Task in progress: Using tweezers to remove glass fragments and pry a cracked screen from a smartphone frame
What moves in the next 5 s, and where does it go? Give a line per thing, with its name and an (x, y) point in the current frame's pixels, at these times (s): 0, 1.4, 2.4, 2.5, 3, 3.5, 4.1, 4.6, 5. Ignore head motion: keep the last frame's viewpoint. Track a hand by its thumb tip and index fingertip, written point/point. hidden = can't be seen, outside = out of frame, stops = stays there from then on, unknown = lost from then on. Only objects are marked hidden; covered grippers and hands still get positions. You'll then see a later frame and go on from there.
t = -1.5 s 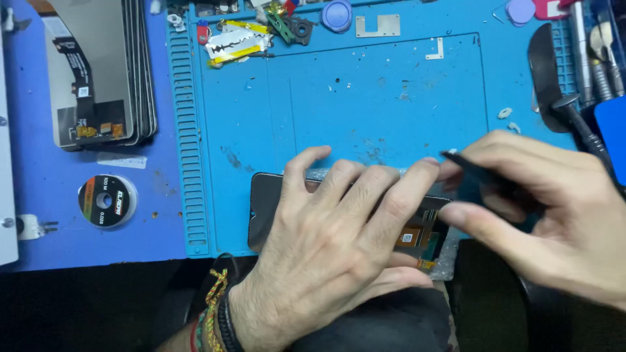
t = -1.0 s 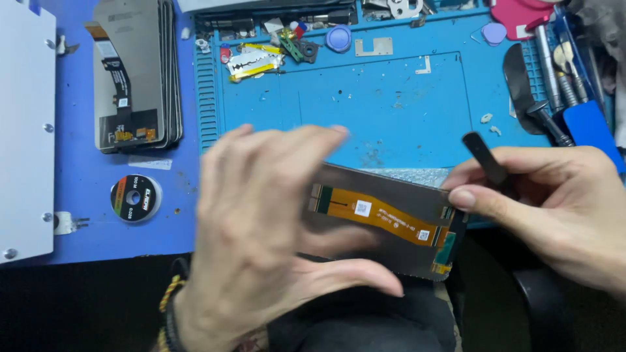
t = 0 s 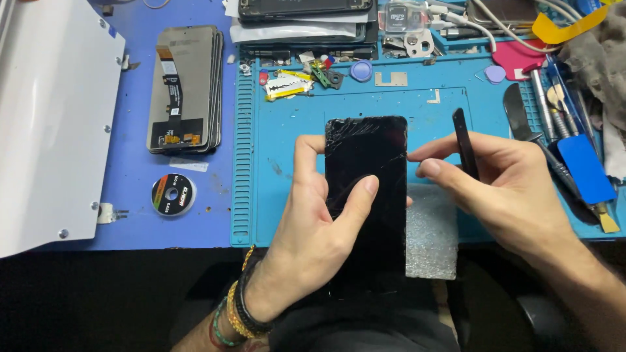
cracked black phone screen: (366, 207) (371, 198) (361, 197) (362, 197) (363, 196) (368, 199) (372, 201) (366, 194) (366, 196)
black tweezers: (468, 156) (451, 142) (480, 199) (480, 203) (483, 127) (491, 135) (449, 109) (440, 120) (440, 121)
left hand: (378, 180)/(351, 158) (377, 195)/(346, 164) (371, 171)/(356, 142) (370, 171)/(356, 137) (369, 173)/(359, 131) (374, 176)/(367, 134) (374, 184)/(372, 140) (368, 181)/(371, 133) (368, 180)/(368, 133)
right hand: (424, 164)/(415, 157) (407, 155)/(409, 159) (440, 199)/(464, 222) (449, 206)/(442, 218) (473, 134)/(475, 116) (482, 134)/(488, 116) (429, 120)/(444, 98) (432, 125)/(444, 103) (432, 126)/(444, 105)

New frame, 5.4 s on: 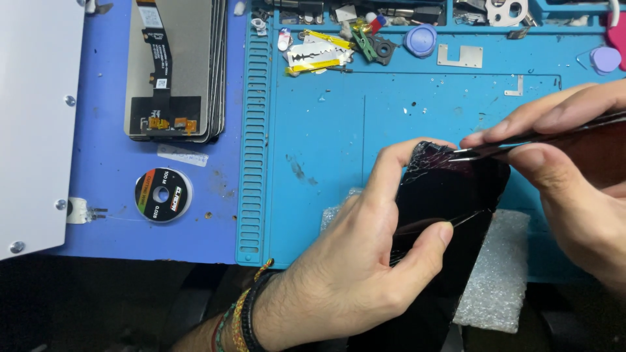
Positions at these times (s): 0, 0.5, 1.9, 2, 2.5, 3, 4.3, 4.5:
cracked black phone screen: (436, 246) (436, 249) (451, 259) (450, 261) (437, 266) (438, 240) (440, 244) (441, 245)
black tweezers: (546, 137) (551, 138) outside outside (618, 177) (539, 132) stops
left hand: (445, 227)/(445, 151) (445, 228)/(443, 150) (473, 239)/(463, 163) (472, 238)/(462, 165) (455, 234)/(455, 161) (446, 224)/(450, 139) (449, 226)/(454, 144) (448, 227)/(454, 144)
right hand: (523, 138)/(554, 117) (516, 124)/(539, 127) (625, 289)/outside (625, 295)/(604, 260) outside/(598, 153) (532, 140)/(541, 112) (527, 137)/(538, 113) (528, 144)/(538, 117)

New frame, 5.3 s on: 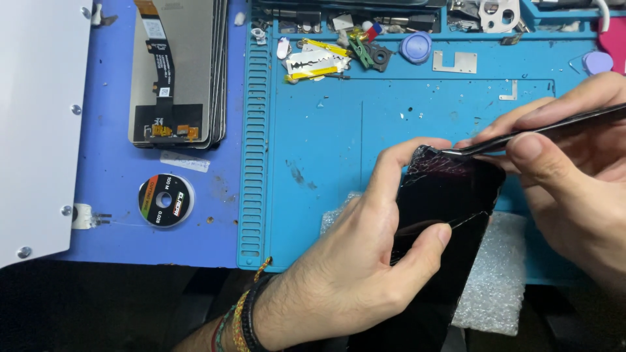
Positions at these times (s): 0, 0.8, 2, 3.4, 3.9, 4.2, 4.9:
cracked black phone screen: (434, 248) (433, 252) (434, 262) (446, 265) (451, 261) (446, 259) (430, 261)
black tweezers: (540, 132) (540, 143) hidden outside outside outside (559, 126)
left hand: (442, 228)/(450, 148) (442, 230)/(447, 146) (456, 229)/(448, 147) (468, 239)/(455, 157) (473, 237)/(459, 156) (467, 234)/(455, 156) (446, 234)/(445, 156)
right hand: (519, 144)/(536, 116) (507, 152)/(533, 130) unknown

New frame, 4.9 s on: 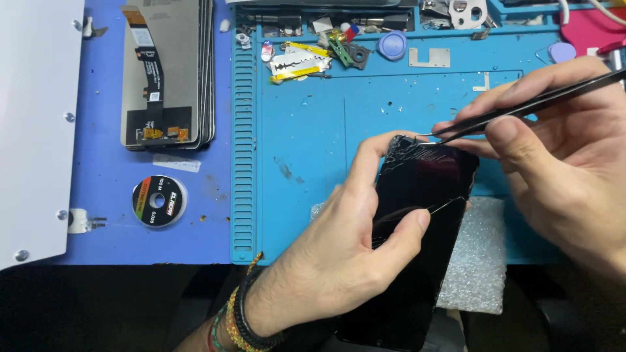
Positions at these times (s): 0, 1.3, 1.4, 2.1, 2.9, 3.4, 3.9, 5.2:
cracked black phone screen: (411, 240) (415, 239) (422, 241) (416, 242) (414, 223) (415, 224) (415, 225) (412, 237)
black tweezers: (523, 109) outside outside outside (506, 121) (506, 128) (501, 130) (612, 211)
left hand: (423, 213)/(421, 141) (437, 206)/(425, 130) (443, 210)/(431, 136) (433, 214)/(430, 140) (420, 213)/(425, 139) stops
right hand: (491, 123)/(508, 96) outside/(623, 248) (608, 240)/outside outside/(618, 194) (478, 129)/(508, 104) (479, 134)/(513, 110) (473, 135)/(507, 115) outside/(609, 196)

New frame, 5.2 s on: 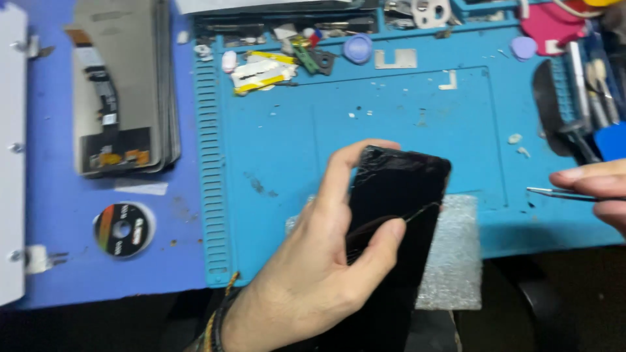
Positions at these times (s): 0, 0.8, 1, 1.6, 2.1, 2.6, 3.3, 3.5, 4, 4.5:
black tweezers: (582, 197) outside (565, 184) (473, 153) (470, 152) (470, 156) (475, 156) stops
left hand: (396, 225)/(393, 153) (413, 232)/(401, 160) (406, 235)/(395, 166) (394, 235)/(391, 162) (390, 235)/(391, 164) (394, 235)/(392, 164) (401, 235)/(383, 208) (400, 237)/(383, 218) (401, 239)/(381, 221) (408, 240)/(394, 221)
right hand: (603, 211)/(578, 183) outside (541, 179)/(565, 165) (451, 149)/(464, 144) (444, 154)/(459, 141) (440, 154)/(455, 154) (454, 156)/(468, 143) (456, 160)/(467, 142) (458, 153)/(469, 141) (476, 157)/(478, 138)

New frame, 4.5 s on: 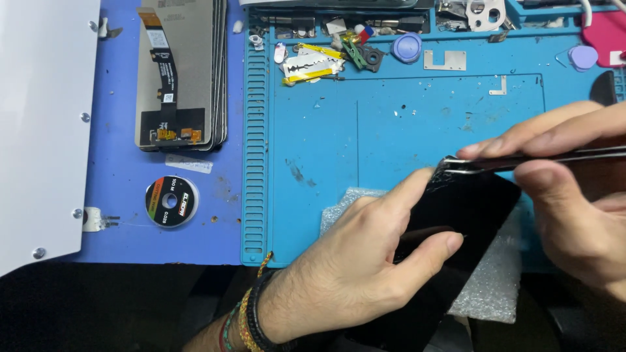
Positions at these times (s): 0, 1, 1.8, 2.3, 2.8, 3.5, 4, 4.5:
cracked black phone screen: (438, 250) (437, 280) (396, 207) (360, 263) (385, 279) (360, 259) (422, 288) (419, 268)
black tweezers: (538, 160) (620, 219) (559, 273) (530, 300) outside (523, 310) outside outside
left hand: (454, 239)/(438, 219) (468, 248)/(490, 184) (419, 208)/(430, 124) (361, 239)/(353, 166) (389, 258)/(391, 174) (350, 242)/(353, 184) (433, 275)/(477, 234) (479, 254)/(470, 226)
right hand: (535, 162)/(537, 144) (591, 217)/(604, 201) unknown

